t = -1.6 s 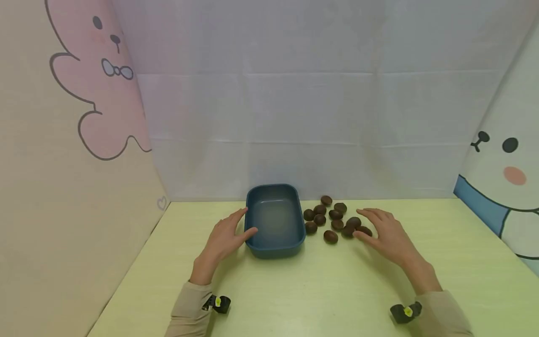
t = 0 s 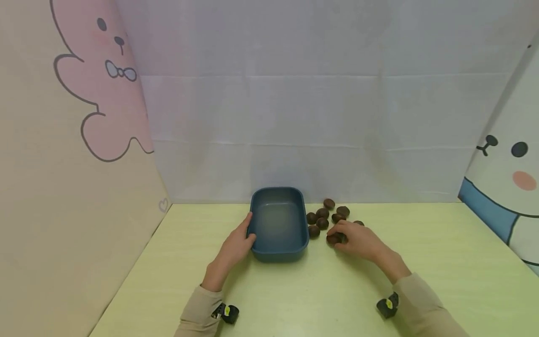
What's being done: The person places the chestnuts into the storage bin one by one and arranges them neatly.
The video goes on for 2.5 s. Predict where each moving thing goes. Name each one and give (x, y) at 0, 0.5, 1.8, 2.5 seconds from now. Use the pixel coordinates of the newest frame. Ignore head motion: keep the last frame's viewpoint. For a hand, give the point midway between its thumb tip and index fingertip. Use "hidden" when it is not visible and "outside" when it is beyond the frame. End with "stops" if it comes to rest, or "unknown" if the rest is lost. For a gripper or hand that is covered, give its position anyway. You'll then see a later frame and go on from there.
brown chestnut: (333, 240) (326, 225) (278, 199) (266, 196)
right hand: (330, 241) (324, 227) (274, 203) (264, 202)

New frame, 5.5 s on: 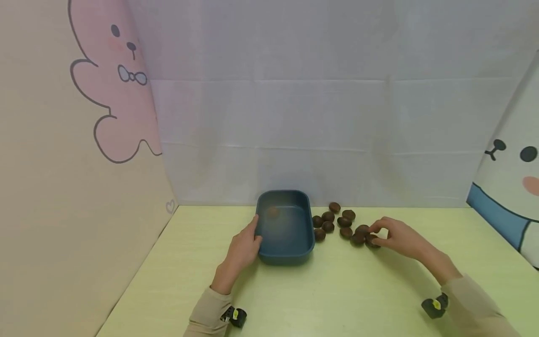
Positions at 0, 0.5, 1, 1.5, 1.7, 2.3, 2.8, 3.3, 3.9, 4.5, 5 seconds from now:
brown chestnut: (373, 241) (373, 241) (373, 244) (365, 225) (354, 221) (317, 209) (294, 206) (276, 208) (272, 213) (279, 220) (279, 220)
right hand: (369, 237) (372, 242) (371, 245) (363, 229) (352, 223) (315, 210) (291, 209) (274, 211) (271, 219) (290, 205) (318, 208)

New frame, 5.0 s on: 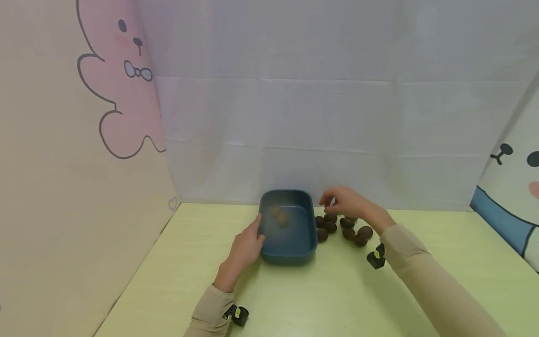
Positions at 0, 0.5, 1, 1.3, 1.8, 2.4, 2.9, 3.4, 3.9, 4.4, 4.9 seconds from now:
brown chestnut: (360, 240) (360, 240) (360, 240) (360, 240) (360, 241) (342, 223) (314, 214) (293, 213) (277, 214) (270, 223) (278, 233)
right hand: (321, 208) (342, 222) (351, 232) (355, 237) (357, 242) (340, 225) (314, 216) (293, 215) (277, 218) (271, 226) (282, 223)

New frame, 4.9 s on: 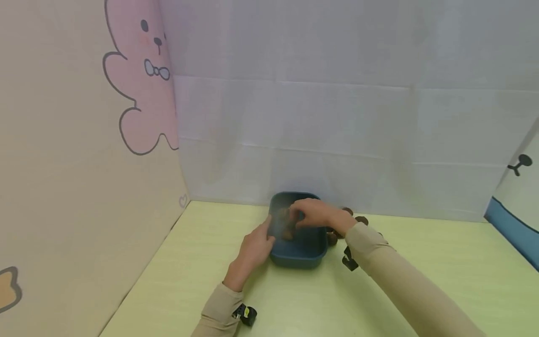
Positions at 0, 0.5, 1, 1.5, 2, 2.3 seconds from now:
brown chestnut: (376, 239) (376, 239) (376, 239) (376, 239) (376, 237) (368, 226)
right hand: (292, 224) (316, 216) (353, 222) (371, 230) (374, 238) (366, 228)

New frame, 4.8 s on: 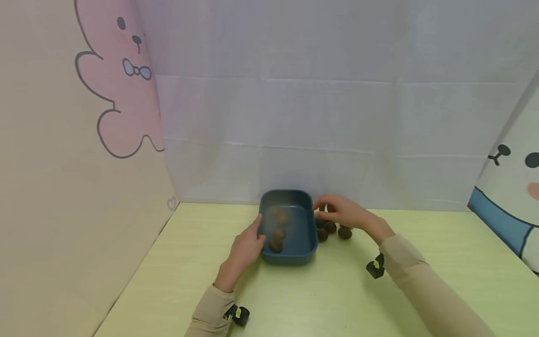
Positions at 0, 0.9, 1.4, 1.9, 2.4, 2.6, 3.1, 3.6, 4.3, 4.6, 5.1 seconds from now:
brown chestnut: (344, 232) (347, 232) (345, 228) (334, 210) (321, 205) (316, 202) (311, 203) (298, 200) (288, 199) (287, 202) (286, 212)
right hand: (313, 215) (340, 236) (342, 230) (331, 213) (319, 206) (314, 205) (306, 204) (294, 203) (285, 204) stops

